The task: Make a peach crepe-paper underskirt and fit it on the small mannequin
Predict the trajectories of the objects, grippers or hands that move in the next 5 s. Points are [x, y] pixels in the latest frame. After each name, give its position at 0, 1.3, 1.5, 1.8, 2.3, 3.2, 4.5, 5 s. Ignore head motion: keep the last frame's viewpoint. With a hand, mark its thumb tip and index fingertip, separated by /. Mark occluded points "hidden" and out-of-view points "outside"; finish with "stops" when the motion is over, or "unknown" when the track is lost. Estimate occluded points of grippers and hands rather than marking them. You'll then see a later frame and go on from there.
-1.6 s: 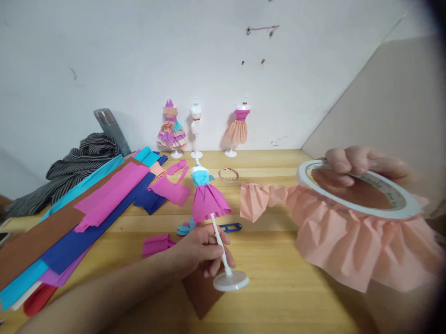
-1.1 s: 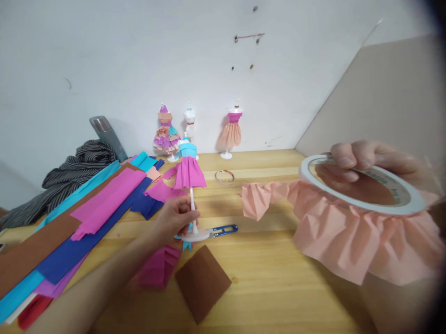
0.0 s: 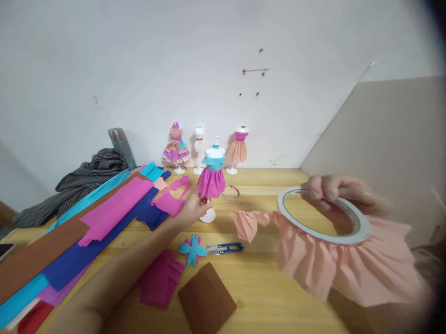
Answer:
small mannequin with blue top and pink skirt: [212, 183] [214, 192] stops
white tape roll: [323, 215] [305, 218] [303, 216] [299, 216] [307, 215] [301, 221] [292, 222] [287, 222]
pleated peach crepe-paper ruffle: [326, 263] [312, 261] [309, 260] [306, 260] [313, 263] [310, 269] [299, 267] [294, 266]
left hand: [212, 205]/[208, 203] [214, 214]/[211, 216] [211, 213]/[208, 216] [203, 218]/[204, 223] [227, 262]/[213, 257] [244, 237]/[238, 227] [238, 232]/[222, 232] [238, 227]/[234, 227]
right hand: [331, 192]/[331, 200] [314, 193]/[313, 203] [311, 194]/[312, 203] [305, 192]/[309, 202] [311, 190]/[313, 201] [300, 196]/[308, 206] [298, 196]/[300, 207] [291, 198]/[297, 206]

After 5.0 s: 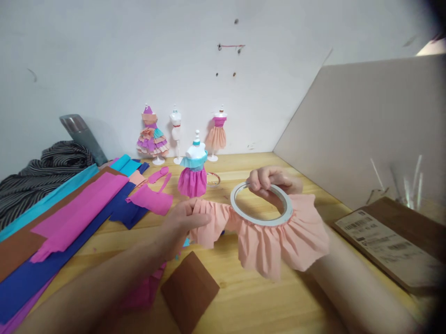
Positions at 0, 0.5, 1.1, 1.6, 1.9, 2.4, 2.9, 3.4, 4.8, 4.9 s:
white tape roll: [261, 204] [262, 215] [261, 238] [264, 262] [270, 295] [276, 287] [280, 298] [274, 196] [238, 233] [238, 231]
pleated peach crepe-paper ruffle: [268, 246] [274, 264] [275, 298] [277, 321] [311, 282] [252, 329] [243, 328] [281, 237] [215, 219] [214, 217]
left hand: [216, 216]/[213, 216] [224, 217]/[192, 229] [223, 231]/[202, 238] [230, 257]/[223, 262] [231, 308]/[231, 272] [229, 262]/[220, 263] [225, 263]/[228, 254] [186, 208]/[183, 215] [188, 213]/[180, 220] [189, 213]/[180, 220]
right hand: [265, 180]/[270, 188] [262, 188]/[264, 198] [255, 204]/[260, 215] [252, 220]/[260, 237] [250, 239]/[261, 257] [265, 231]/[265, 247] [261, 241]/[276, 260] [295, 190]/[290, 195] [256, 248]/[240, 233] [257, 247]/[242, 236]

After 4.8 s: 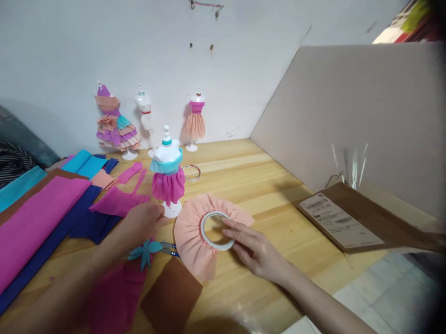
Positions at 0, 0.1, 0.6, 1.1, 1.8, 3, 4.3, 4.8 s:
white tape roll: [218, 230] [218, 228] [229, 217] [224, 202] stops
pleated peach crepe-paper ruffle: [195, 218] [194, 216] [218, 196] [224, 184] [204, 193] [222, 186] stops
blue thread snips: [171, 250] [171, 250] [171, 250] [171, 250] [171, 250] [173, 262] [179, 258] [179, 258]
left hand: [167, 215]/[158, 224] [168, 215]/[158, 224] [165, 217]/[159, 224] [200, 254]/[196, 261] [183, 237]/[177, 250] [154, 240]/[148, 237] [143, 251]/[144, 258] [151, 246]/[150, 253]
right hand: [235, 243]/[220, 231] [236, 241]/[222, 234] [239, 232]/[234, 237] [239, 239]/[230, 236] [212, 190]/[208, 194] [186, 257]/[190, 260] [203, 219]/[206, 227] [205, 270]/[209, 279]

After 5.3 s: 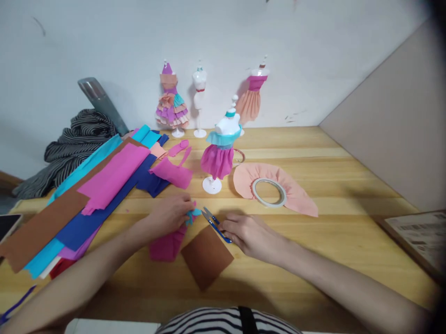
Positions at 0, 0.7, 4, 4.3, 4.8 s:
blue thread snips: [217, 226] [225, 227] [227, 234] stops
blue and pink paper flower: [192, 214] [190, 216] [212, 210] [214, 208] [222, 224]
small mannequin with magenta top and peach skirt: [250, 101] [250, 101] hidden [221, 106] [221, 106]
left hand: [187, 215]/[193, 215] [190, 209]/[189, 212] [218, 213]/[214, 205] [216, 210]/[215, 193] [223, 221]/[221, 192]

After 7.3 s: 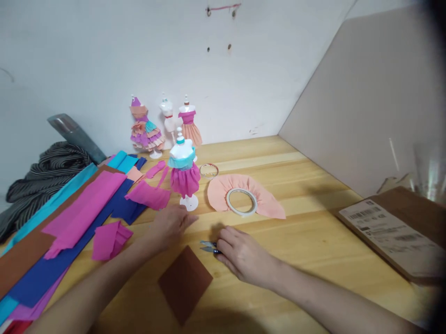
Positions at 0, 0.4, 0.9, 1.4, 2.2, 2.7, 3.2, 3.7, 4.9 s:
small mannequin with blue top and pink skirt: [185, 177] [188, 172] [177, 181] [181, 238] [191, 238] [199, 239] [195, 242] [199, 238] [186, 207]
blue thread snips: [213, 248] [213, 247] [225, 253] stops
left hand: [194, 215]/[186, 226] [190, 198]/[186, 198] [204, 211]/[203, 221] [209, 262]/[211, 285] [222, 278]/[224, 303] [222, 269]/[221, 304] [225, 271]/[222, 301] [225, 267]/[219, 297] [217, 243]/[202, 260]
right hand: [217, 254]/[220, 255] [217, 252]/[220, 256] [221, 239]/[223, 244] [220, 225]/[223, 224] [214, 217]/[203, 212] [213, 211]/[204, 211] [197, 226]/[196, 217] [204, 215]/[197, 210] [209, 204]/[206, 193]

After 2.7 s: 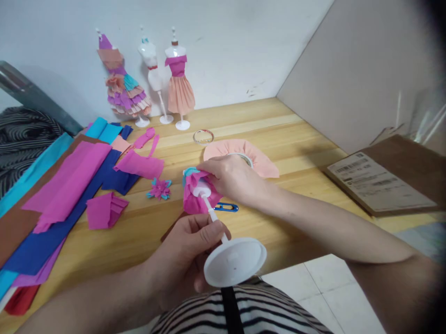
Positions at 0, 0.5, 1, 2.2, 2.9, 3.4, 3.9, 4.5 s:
small mannequin with blue top and pink skirt: [201, 194] [198, 195] [201, 191] [182, 168] [178, 172] stops
left hand: [227, 218]/[225, 248] [231, 219]/[227, 246] [231, 216]/[224, 243] [218, 199]/[203, 217] [203, 195]/[197, 206] [201, 197]/[193, 208] [205, 203]/[199, 216] [203, 201]/[198, 213]
right hand: [211, 173]/[201, 174] [196, 187]/[194, 179] [202, 176]/[194, 173] [206, 167]/[201, 158] [206, 187]/[199, 181] [200, 196]/[198, 191] [200, 196]/[198, 196] [202, 196]/[199, 201]

